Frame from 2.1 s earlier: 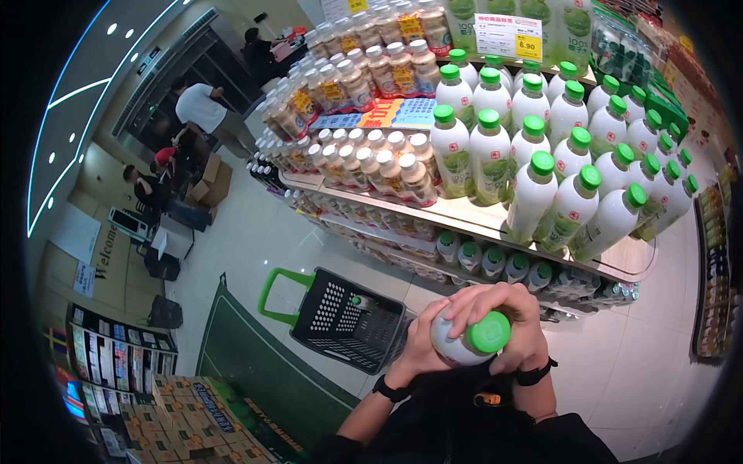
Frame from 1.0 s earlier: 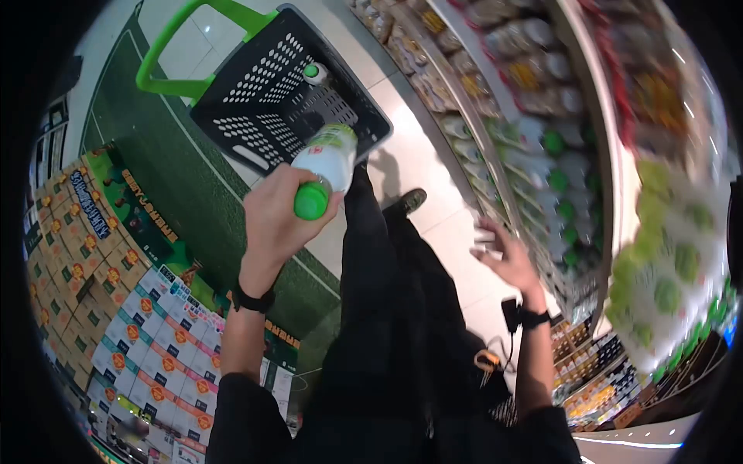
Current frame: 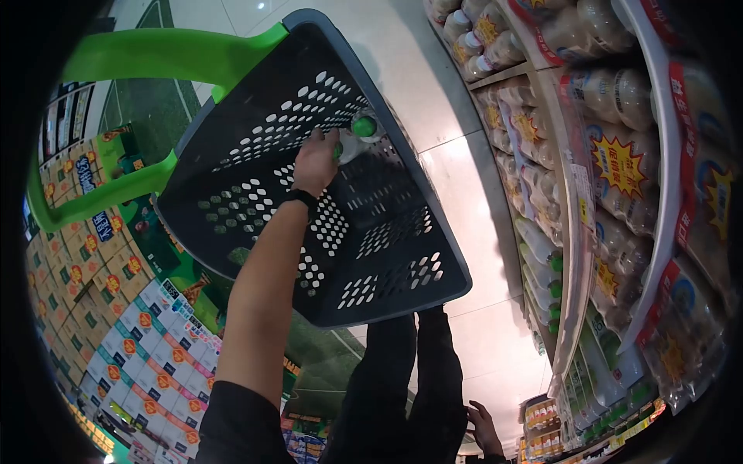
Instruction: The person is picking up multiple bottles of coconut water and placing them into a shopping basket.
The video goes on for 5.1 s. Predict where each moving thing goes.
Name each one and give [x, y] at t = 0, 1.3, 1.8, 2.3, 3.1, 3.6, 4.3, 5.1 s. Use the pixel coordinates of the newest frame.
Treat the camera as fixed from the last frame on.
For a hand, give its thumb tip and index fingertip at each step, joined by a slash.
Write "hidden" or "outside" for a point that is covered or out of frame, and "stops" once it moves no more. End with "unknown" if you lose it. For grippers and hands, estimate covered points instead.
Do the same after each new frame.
left hand: [333, 157]/[337, 130] [469, 428]/[456, 415] unknown
right hand: [470, 406]/[469, 399] [559, 451]/[560, 446] unknown

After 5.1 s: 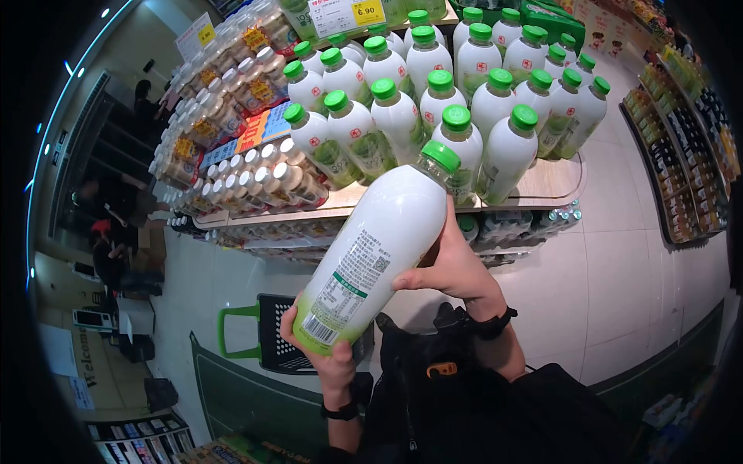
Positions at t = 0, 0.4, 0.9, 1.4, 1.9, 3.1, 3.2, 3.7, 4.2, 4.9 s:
white coconut water bottle with green cap: [374, 251] [376, 245] [375, 237] [353, 266] [321, 339] [322, 343] [324, 344] [327, 345] stops
left hand: [343, 343]/[289, 302] [351, 352]/[301, 289] [398, 340]/[327, 288] [358, 316]/[308, 258] [279, 324]/[259, 325] [308, 339]/[300, 336] [309, 340]/[301, 337] [312, 342]/[304, 336] [328, 336]/[326, 343] [373, 334]/[358, 334]
right hand: [392, 282]/[418, 173] [383, 282]/[422, 178] [375, 299]/[390, 190] [370, 326]/[361, 217] [340, 344]/[290, 299] [420, 327]/[426, 324] [409, 323]/[418, 321] [410, 317]/[421, 315] [427, 312]/[438, 310] [468, 309]/[468, 304]

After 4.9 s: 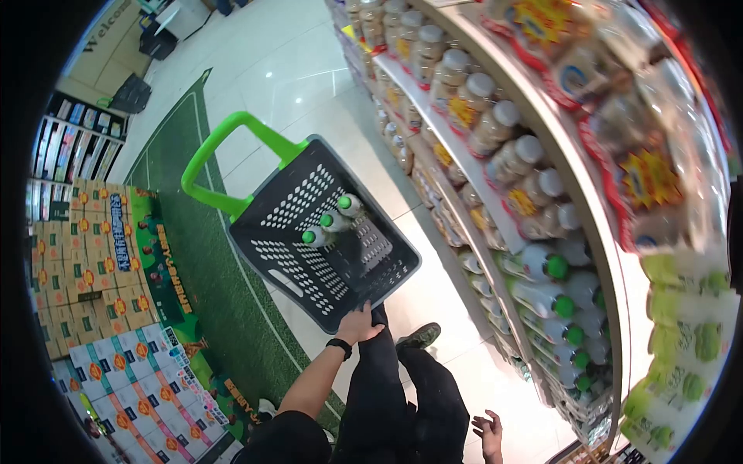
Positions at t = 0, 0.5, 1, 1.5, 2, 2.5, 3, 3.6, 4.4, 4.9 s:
white coconut water bottle with green cap: [670, 414] [670, 414] [670, 414] [670, 414] [676, 408] [646, 414] [622, 436] [605, 459] outside outside
left hand: [382, 324]/[364, 298] [368, 380]/[355, 365] [418, 403]/[409, 381] outside/[612, 459] unknown
right hand: [483, 418]/[486, 409] [503, 436]/[506, 433] outside unknown

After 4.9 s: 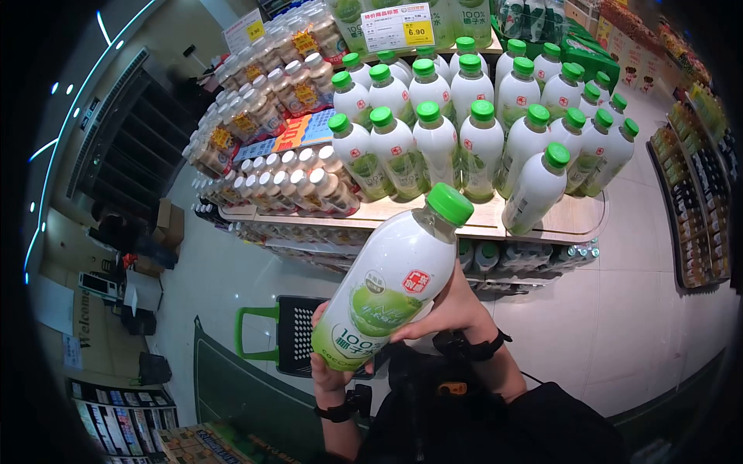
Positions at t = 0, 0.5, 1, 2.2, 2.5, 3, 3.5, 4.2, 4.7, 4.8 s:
white coconut water bottle with green cap: [389, 280] [385, 273] [407, 271] [362, 303] [365, 319] [338, 338] [348, 317] stops
left hand: [310, 352]/[327, 306] [367, 356]/[297, 320] [394, 359]/[334, 312] [347, 279]/[328, 279] [355, 323]/[337, 318] [330, 334]/[321, 332] [338, 317]/[339, 310] [341, 318]/[335, 311] [343, 311]/[341, 322] [343, 309]/[338, 321]
right hand: [398, 334]/[418, 218] [393, 342]/[377, 275] [407, 341]/[389, 253] [377, 337]/[352, 268] [389, 307]/[389, 267] [466, 362]/[478, 359] [428, 334]/[438, 333] [434, 342]/[446, 341] [425, 343]/[435, 341] [423, 341]/[433, 339]

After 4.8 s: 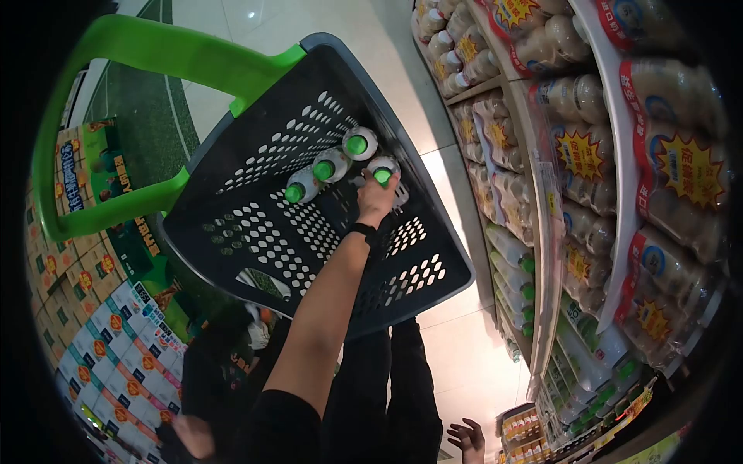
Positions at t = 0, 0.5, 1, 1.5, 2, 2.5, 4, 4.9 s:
left hand: [397, 173]/[361, 165] [388, 195]/[368, 172] [414, 379]/[410, 358] outside unknown
right hand: [462, 432]/[464, 419] [469, 434]/[469, 419] outside/[562, 461] outside outside outside unknown

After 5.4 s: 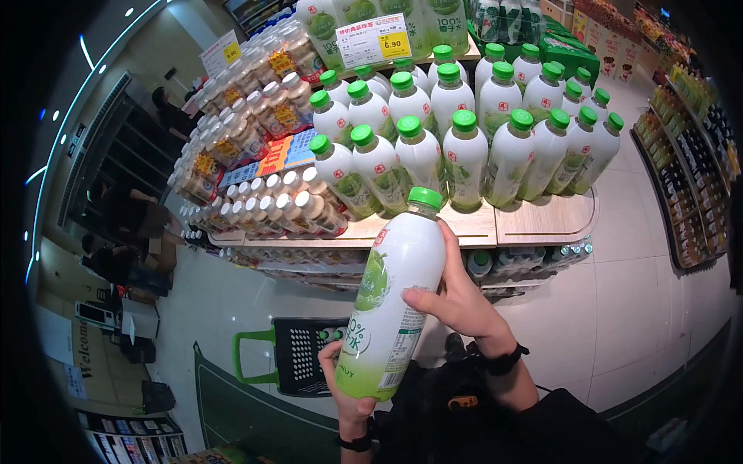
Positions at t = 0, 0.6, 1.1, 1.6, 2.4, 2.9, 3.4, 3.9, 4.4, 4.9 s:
white coconut water bottle with green cap: [394, 295] [404, 280] [389, 276] [364, 309] [328, 359] [331, 370] [333, 352] [342, 347] stops
left hand: [377, 398]/[339, 337] [346, 346]/[373, 321] [409, 354]/[337, 340] [354, 354]/[302, 312] [319, 360]/[303, 362] [329, 369]/[319, 367] [334, 358]/[329, 350] [337, 351]/[333, 344] [345, 346]/[336, 352] [341, 345]/[335, 350]
right hand: [404, 288]/[426, 219] [412, 276]/[435, 217] [386, 293]/[398, 238] [378, 361]/[374, 259] [345, 347]/[326, 307] [355, 329]/[353, 312] [381, 344]/[383, 337] [388, 343]/[389, 337] [385, 343]/[387, 338] [393, 341]/[395, 337]

